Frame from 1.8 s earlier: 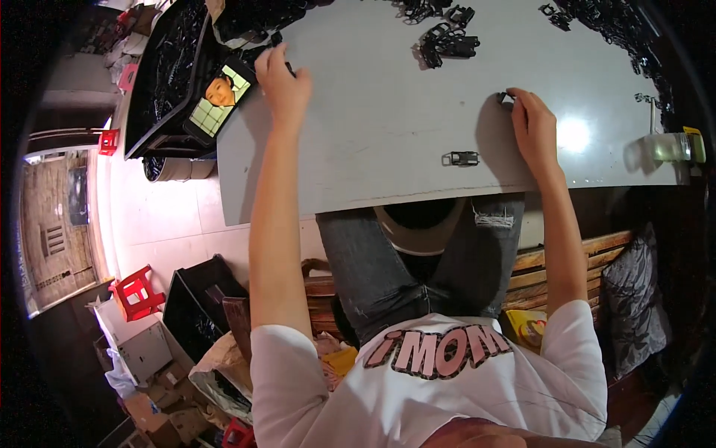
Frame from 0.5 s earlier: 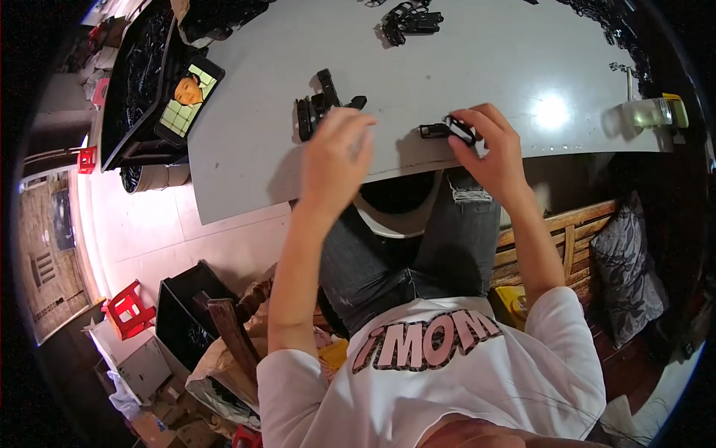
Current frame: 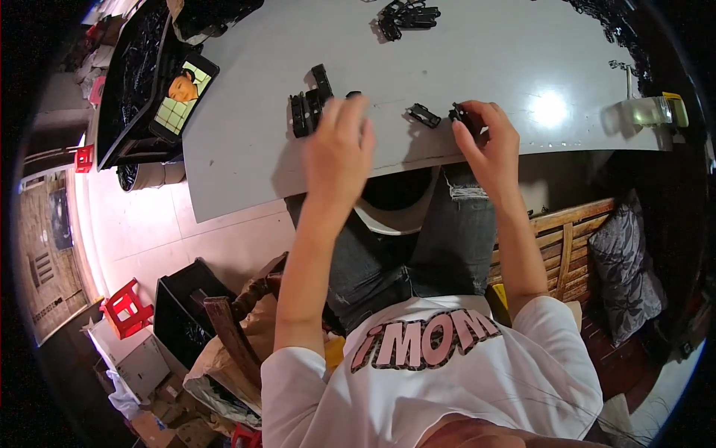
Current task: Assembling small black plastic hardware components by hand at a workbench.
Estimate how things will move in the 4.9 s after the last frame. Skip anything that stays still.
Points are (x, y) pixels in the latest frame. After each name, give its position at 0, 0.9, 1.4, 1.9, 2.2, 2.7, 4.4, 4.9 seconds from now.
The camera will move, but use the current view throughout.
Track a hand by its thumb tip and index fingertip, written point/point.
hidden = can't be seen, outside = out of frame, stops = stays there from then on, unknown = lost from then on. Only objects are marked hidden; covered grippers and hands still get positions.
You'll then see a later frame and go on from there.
black plastic window frame piece: (424, 115) (391, 141) (386, 152) (392, 151) (373, 152) hidden hidden hidden
black plastic window frame piece: (464, 119) (398, 139) (398, 149) (405, 149) (385, 151) hidden hidden hidden
long black plastic base piece: (352, 97) (366, 142) (374, 154) (380, 148) (366, 154) (342, 156) hidden hidden
black plastic window frame piece: hidden hidden hidden hidden hidden (394, 52) (413, 110) (419, 110)
black plastic window frame piece: hidden hidden hidden hidden hidden hidden (417, 78) (402, 79)
left hand: (375, 129)/(374, 104) (370, 154)/(371, 129) (382, 154)/(386, 131) (392, 155)/(388, 125) (375, 161)/(375, 141) (366, 142)/(362, 130) (404, 125)/(397, 107) (322, 96)/(311, 94)
right hand: (456, 123)/(461, 106) (400, 150)/(389, 127) (411, 159)/(395, 135) (405, 165)/(406, 141) (393, 138)/(403, 128) (401, 59)/(408, 45) (423, 85)/(413, 69) (438, 26)/(435, 17)

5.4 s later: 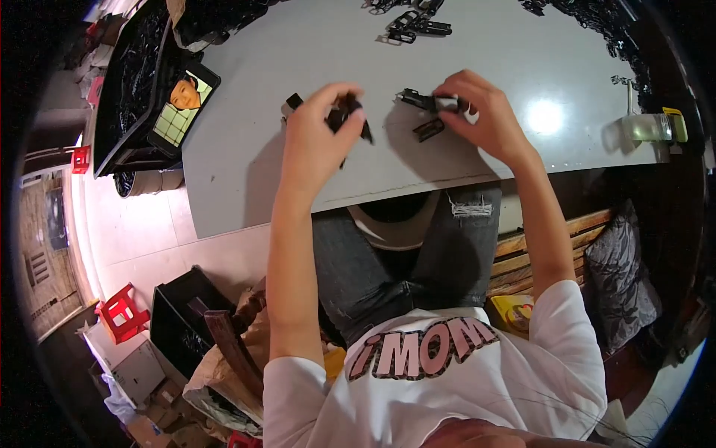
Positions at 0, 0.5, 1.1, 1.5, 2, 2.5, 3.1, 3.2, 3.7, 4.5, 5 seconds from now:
long black plastic base piece: (351, 116) (382, 171) (382, 155) (406, 159) (365, 222) (359, 232) hidden hidden hidden hidden hidden
long black plastic base piece: (318, 111) (318, 111) (318, 111) (318, 111) (318, 111) (318, 111) (318, 111) (298, 120) (348, 141) (356, 165) (392, 211)
black plastic window frame piece: (428, 130) (432, 131) (397, 152) (418, 160) (368, 220) (361, 234) hidden hidden hidden hidden hidden
black plastic window frame piece: (415, 100) (415, 100) (415, 100) (415, 100) (415, 100) (415, 100) (415, 100) (415, 100) (417, 98) (376, 154) (404, 205)
black plastic window frame piece: (450, 104) (434, 127) (400, 150) (421, 158) (371, 220) (363, 234) hidden hidden hidden hidden hidden
black plastic window frame piece: hidden hidden hidden hidden (426, 26) (443, 33) (455, 74) (460, 74) (420, 93) (381, 149) (409, 201)
left hand: (358, 114)/(354, 96) (381, 172)/(377, 160) (390, 147)/(384, 155) (407, 171)/(403, 164) (343, 189)/(365, 201) (351, 204)/(346, 212) (299, 100)/(284, 95) (308, 101)/(294, 93) (350, 121)/(345, 104) (376, 157)/(370, 137) (406, 209)/(403, 190)
right hand: (446, 115)/(440, 94) (440, 137)/(429, 119) (415, 167)/(402, 145) (424, 182)/(427, 166) (420, 32)/(422, 23) (441, 32)/(444, 27) (463, 70)/(470, 68) (467, 72)/(475, 66) (417, 100)/(419, 85) (394, 165)/(378, 140) (420, 69)/(423, 70)

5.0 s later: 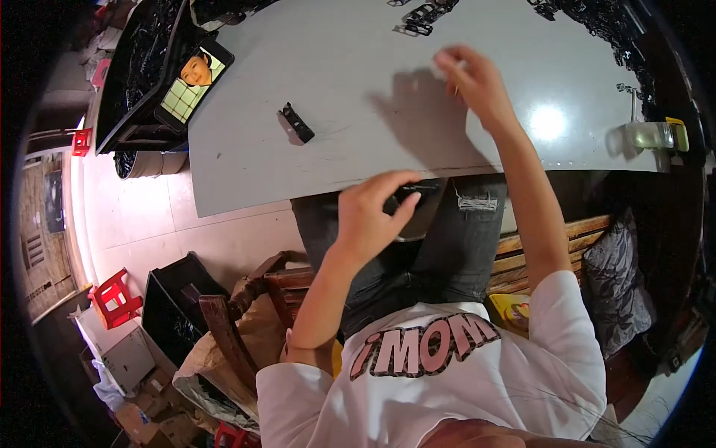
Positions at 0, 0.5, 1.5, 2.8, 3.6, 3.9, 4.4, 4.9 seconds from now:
long black plastic base piece: (296, 123) (296, 123) (359, 134) (376, 131) (391, 125) (378, 130) (377, 149) (348, 105)
black plastic window frame piece: hidden (418, 68) (431, 77) (397, 135) (397, 138) (393, 139) (387, 151) hidden
black plastic window frame piece: hidden hidden hidden hidden hidden (403, 28) (443, 93) (440, 122)
left hand: (415, 196)/(414, 176) (363, 173)/(366, 162) (358, 149)/(349, 133) (379, 134)/(382, 117) (379, 137)/(383, 126) (380, 138)/(384, 125) (372, 149)/(376, 140) (362, 93)/(357, 86)
right hand: (434, 61)/(437, 64) (419, 69)/(420, 60) (437, 79)/(424, 63) (400, 149)/(401, 123) (389, 1)/outside (395, 42)/(387, 9) (458, 81)/(456, 69) (450, 110)/(447, 102)

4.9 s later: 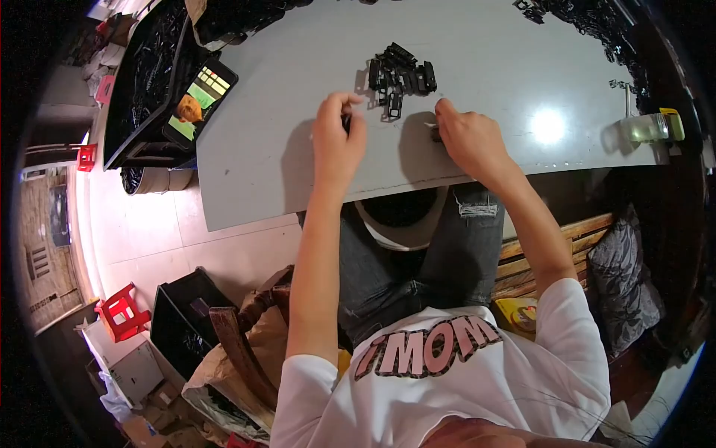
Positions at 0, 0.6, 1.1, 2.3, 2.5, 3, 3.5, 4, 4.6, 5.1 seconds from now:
long black plastic base piece: (347, 121) (346, 84) (324, 103) hidden hidden hidden hidden hidden hidden hidden
black plastic window frame piece: (436, 132) (425, 138) (428, 136) (434, 143) (434, 148) (437, 140) (431, 128) (431, 127) (412, 166) (401, 167)
black plastic window frame piece: (430, 76) (455, 78) (431, 131) (434, 131) (433, 134) (435, 127) (435, 125) (436, 129) (416, 170) (404, 171)
black plastic window frame piece: (374, 74) (367, 80) (366, 87) stops
long black plastic base piece: hidden hidden hidden hidden hidden hidden hidden (333, 138) (374, 170) (386, 172)
long black plastic base piece: hidden hidden hidden hidden hidden hidden (326, 61) (331, 110) stops
left hand: (360, 108)/(355, 102) (357, 73)/(357, 68) (338, 90)/(342, 82) (313, 4)/outside (317, 3)/outside (313, 10)/outside (332, 72)/(322, 56) (334, 153)/(324, 132) (374, 170)/(370, 159) (393, 172)/(390, 158)
right hand: (445, 120)/(442, 112) (459, 78)/(457, 68) (441, 141)/(421, 119) (444, 145)/(434, 119) (444, 149)/(434, 122) (445, 142)/(435, 116) (440, 134)/(432, 113) (441, 139)/(433, 119) (425, 177)/(419, 157) (413, 188)/(404, 165)

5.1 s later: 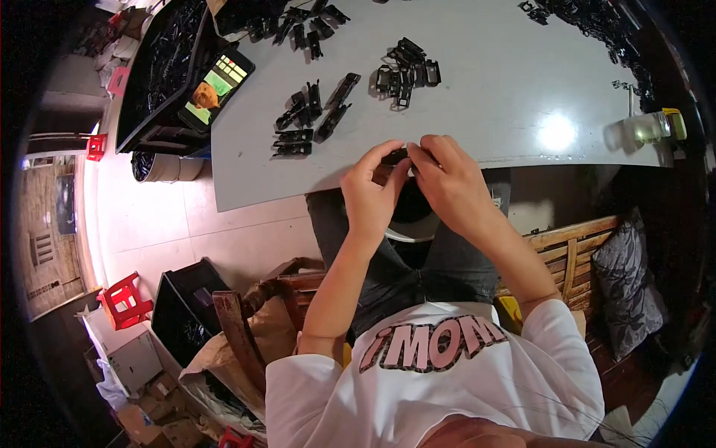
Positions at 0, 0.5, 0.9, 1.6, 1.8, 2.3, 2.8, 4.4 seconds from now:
long black plastic base piece: (395, 157) (332, 181) hidden hidden hidden hidden hidden hidden
long black plastic base piece: (331, 122) (331, 122) (335, 117) (366, 143) (379, 149) (380, 150) (387, 161) hidden
long black plastic base piece: (343, 91) (343, 91) (343, 91) (343, 91) (343, 91) (343, 91) (343, 91) (372, 139)
black plastic window frame piece: hidden (422, 121) (422, 121) (422, 121) (422, 121) (401, 148) (405, 158) hidden
black plastic window frame piece: (432, 73) (432, 73) (432, 73) (468, 108) (431, 116) (403, 147) (405, 156) hidden
left hand: (401, 157)/(399, 144) (351, 171)/(349, 168) (333, 144)/(325, 126) (358, 144)/(359, 136) (367, 144)/(373, 143) (375, 144)/(378, 146) (396, 163)/(380, 134) (384, 140)/(383, 122)
right hand: (421, 173)/(412, 150) (396, 129)/(412, 119) (445, 110)/(438, 99) (466, 114)/(468, 96) (435, 125)/(437, 106) (411, 155)/(403, 134) (411, 170)/(410, 149) (447, 52)/(429, 42)

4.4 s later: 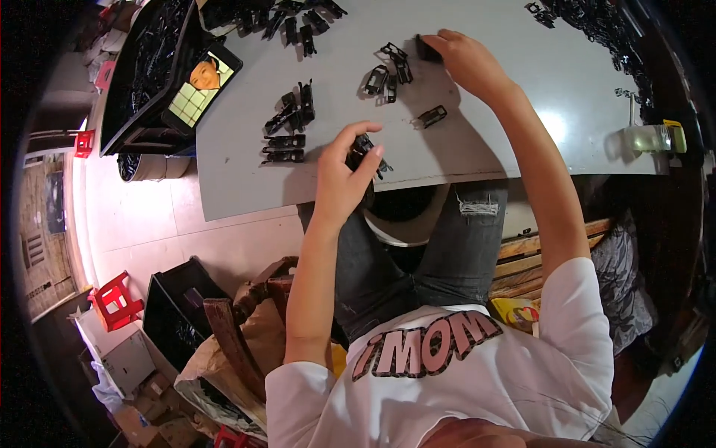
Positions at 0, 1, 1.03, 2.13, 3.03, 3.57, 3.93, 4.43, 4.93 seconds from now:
black plastic window frame piece: (376, 81) (376, 81) (376, 81) (376, 81) (375, 81) (420, 95) (412, 115) (391, 155) (386, 165)
long black plastic base piece: (369, 155) (383, 145) (383, 146) (419, 202) hidden hidden hidden hidden hidden
long black plastic base piece: (283, 157) (283, 157) (283, 157) (283, 157) (267, 167) (375, 153) (374, 151) (370, 155) (373, 164)
black plastic window frame piece: (431, 116) (427, 128) (424, 132) hidden hidden hidden hidden hidden hidden
black plastic window frame piece: (428, 48) (446, 66) stops
black plastic window frame piece: (390, 88) (390, 88) (390, 88) (394, 92) (416, 93) (430, 93) (417, 112) (396, 153) (391, 163)
left hand: (379, 148)/(378, 128) (376, 146)/(378, 129) (377, 146)/(378, 129) (413, 201)/(419, 183) (271, 177)/(265, 170) (371, 159)/(365, 143) (371, 155)/(365, 139) (376, 154)/(366, 133) (376, 167)/(365, 135)
right hand: (447, 52)/(428, 40) (428, 137)/(423, 119) (425, 141)/(418, 122) (404, 93)/(394, 84) (388, 71)/(371, 61) (424, 97)/(436, 83) (409, 119)/(410, 101) (390, 163)/(389, 139) (394, 177)/(405, 161)

